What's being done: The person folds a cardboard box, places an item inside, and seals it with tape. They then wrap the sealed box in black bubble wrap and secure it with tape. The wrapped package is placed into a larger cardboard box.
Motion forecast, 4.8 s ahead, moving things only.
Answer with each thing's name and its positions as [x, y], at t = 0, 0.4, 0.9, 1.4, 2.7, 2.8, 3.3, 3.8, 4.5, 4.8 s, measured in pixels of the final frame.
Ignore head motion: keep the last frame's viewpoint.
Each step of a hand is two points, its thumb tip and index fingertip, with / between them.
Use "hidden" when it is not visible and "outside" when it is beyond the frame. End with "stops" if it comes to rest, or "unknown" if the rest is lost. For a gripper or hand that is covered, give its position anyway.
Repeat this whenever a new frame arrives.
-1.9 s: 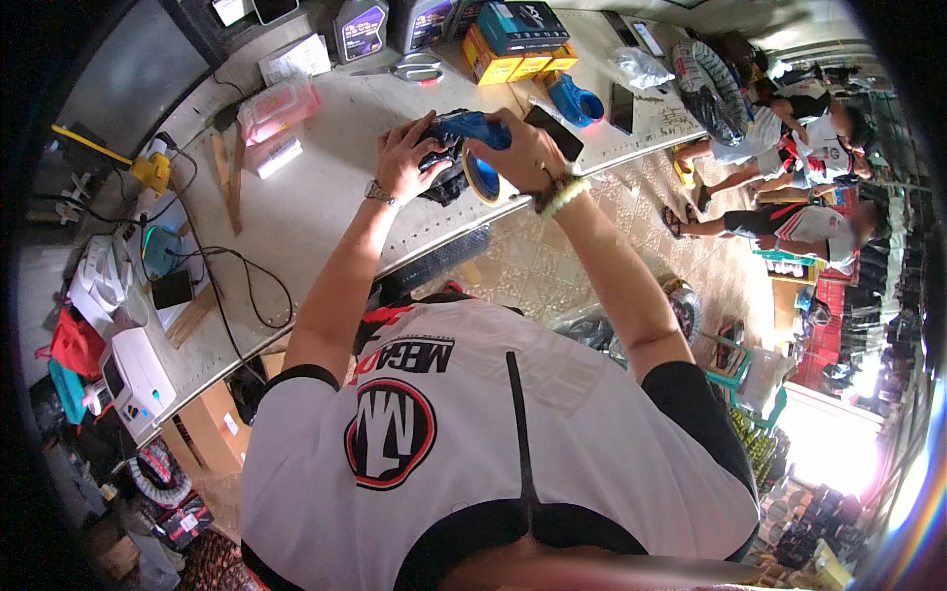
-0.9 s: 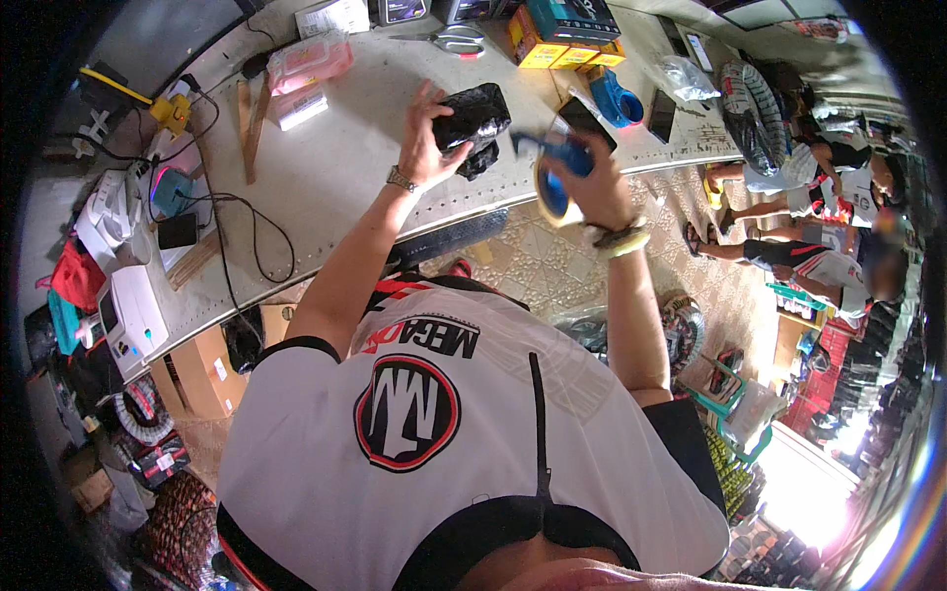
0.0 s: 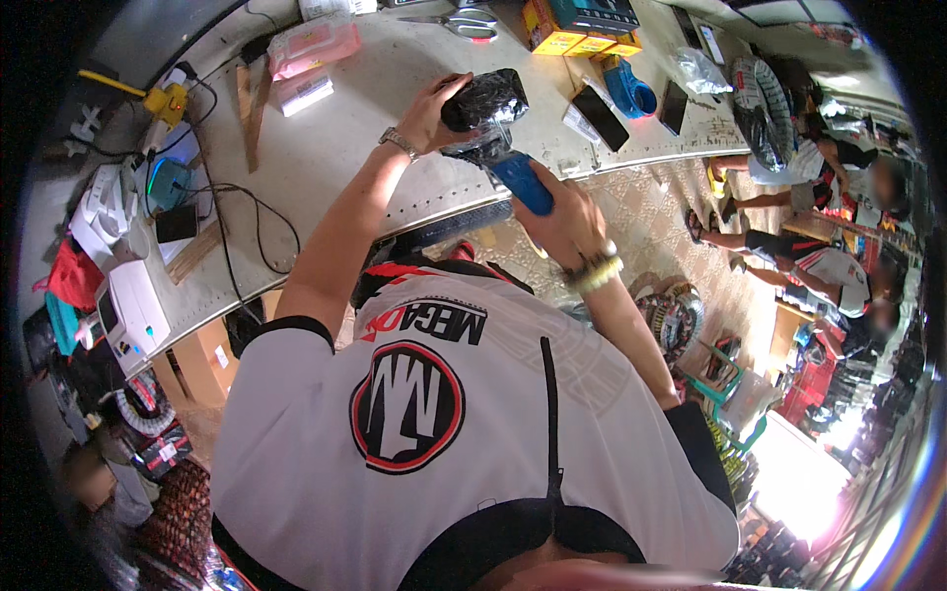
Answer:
black plastic-wrapped package: [484, 106] [485, 106] [494, 82] [494, 82] [503, 96] [491, 105] [417, 136] [452, 91] [466, 95] [454, 91]
blue tape dispenser with tape roll: [518, 180] [505, 209] [584, 102] [523, 48] [540, 79] [537, 82] [542, 101] [520, 69] stops
left hand: [475, 130]/[471, 75] [482, 132]/[459, 68] [469, 107]/[509, 110] [382, 124]/[389, 123] [521, 106]/[518, 63] [509, 119]/[506, 64] [395, 187]/[371, 125] [443, 144]/[407, 58] [446, 150]/[400, 112] [441, 151]/[415, 117]
right hand: [517, 203]/[537, 166] [503, 228]/[514, 201] [628, 147]/[582, 93] [547, 68]/[505, 35] [556, 94]/[531, 69] [555, 95]/[531, 70] [545, 116]/[534, 86] [478, 109]/[484, 91] [501, 138]/[507, 94] [467, 125]/[455, 102]

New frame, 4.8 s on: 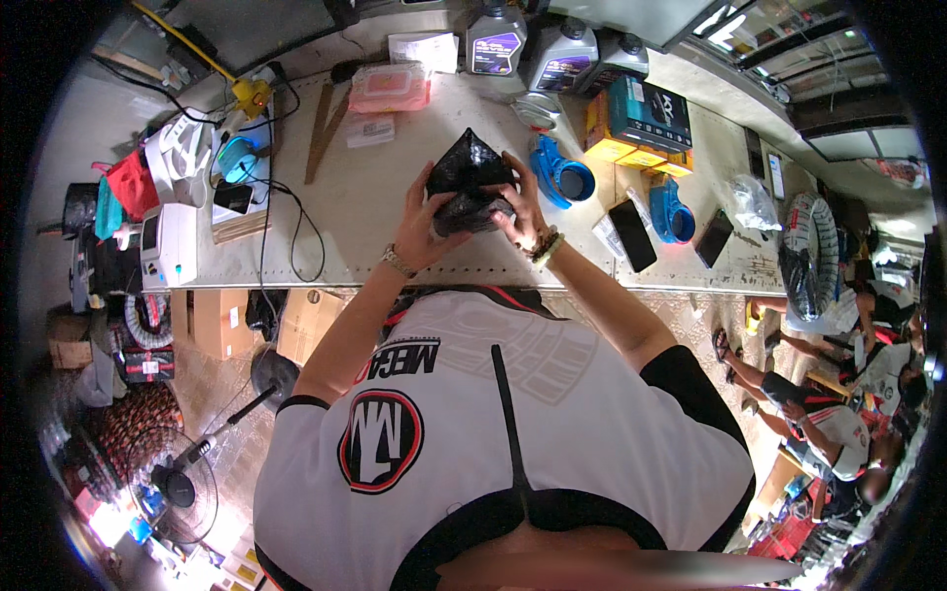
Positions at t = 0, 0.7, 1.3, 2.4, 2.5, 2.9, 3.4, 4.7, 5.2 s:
black plastic-wrapped package: [471, 185] [476, 201] [472, 212] [479, 212] [479, 204] [453, 220] [478, 204] [494, 224] [483, 221]
blue tape dispenser with tape roll: [561, 171] [561, 171] [553, 175] [495, 256] [499, 284] [494, 216] [494, 305] [580, 289] [592, 303]
left hand: [463, 229]/[448, 192] [460, 199]/[478, 184] [486, 245]/[491, 221] [482, 230]/[477, 206] [480, 224]/[475, 200] [477, 234]/[449, 187] [475, 221]/[484, 169] [507, 260]/[515, 177] [512, 255]/[529, 268]
right hand: [490, 213]/[489, 187] [525, 203]/[540, 171] [567, 162]/[584, 150] [486, 281]/[505, 247] [489, 304]/[504, 268] [486, 196]/[519, 168] [492, 315]/[521, 275] [568, 307]/[585, 273] [589, 338]/[594, 286]

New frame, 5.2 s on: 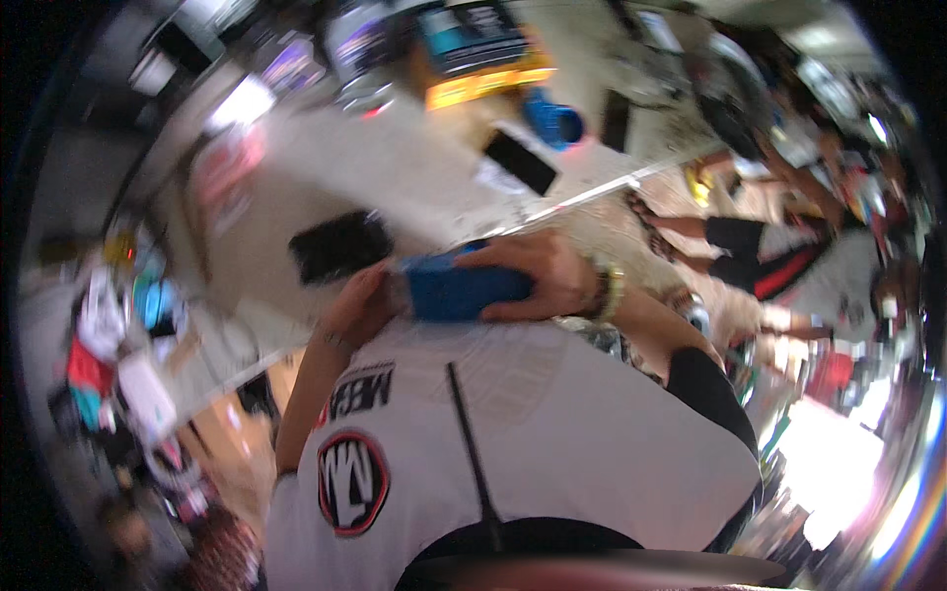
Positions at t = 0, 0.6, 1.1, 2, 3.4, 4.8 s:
black plastic-wrapped package: [340, 245] [343, 245] [343, 242] [342, 235] [338, 178] hidden
blue tape dispenser with tape roll: [459, 287] [427, 214] [410, 210] [424, 213] [453, 142] hidden
left hand: [382, 263]/[413, 261] [325, 239]/[289, 230] [380, 263]/[339, 188] [353, 269]/[317, 217] [320, 292]/[305, 285] [307, 484]/[312, 483]
right hand: [485, 317]/[460, 262] [450, 224]/[433, 194] [435, 223]/[412, 187] [421, 248]/[409, 209] [321, 150]/[359, 136] [124, 473]/[125, 466]

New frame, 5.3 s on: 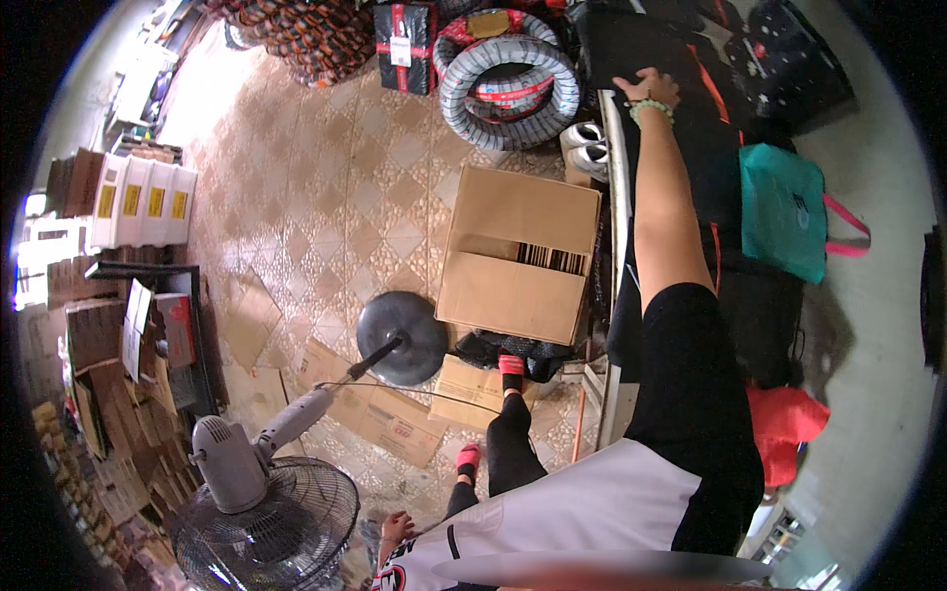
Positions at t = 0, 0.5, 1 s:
black plastic bag: [636, 56] [632, 49] [677, 37]
left hand: [406, 512]/[404, 508] [406, 504]/[404, 501] [441, 477]/[439, 465]
right hand: [619, 78]/[644, 75] [646, 58]/[652, 59] [820, 170]/[800, 148]

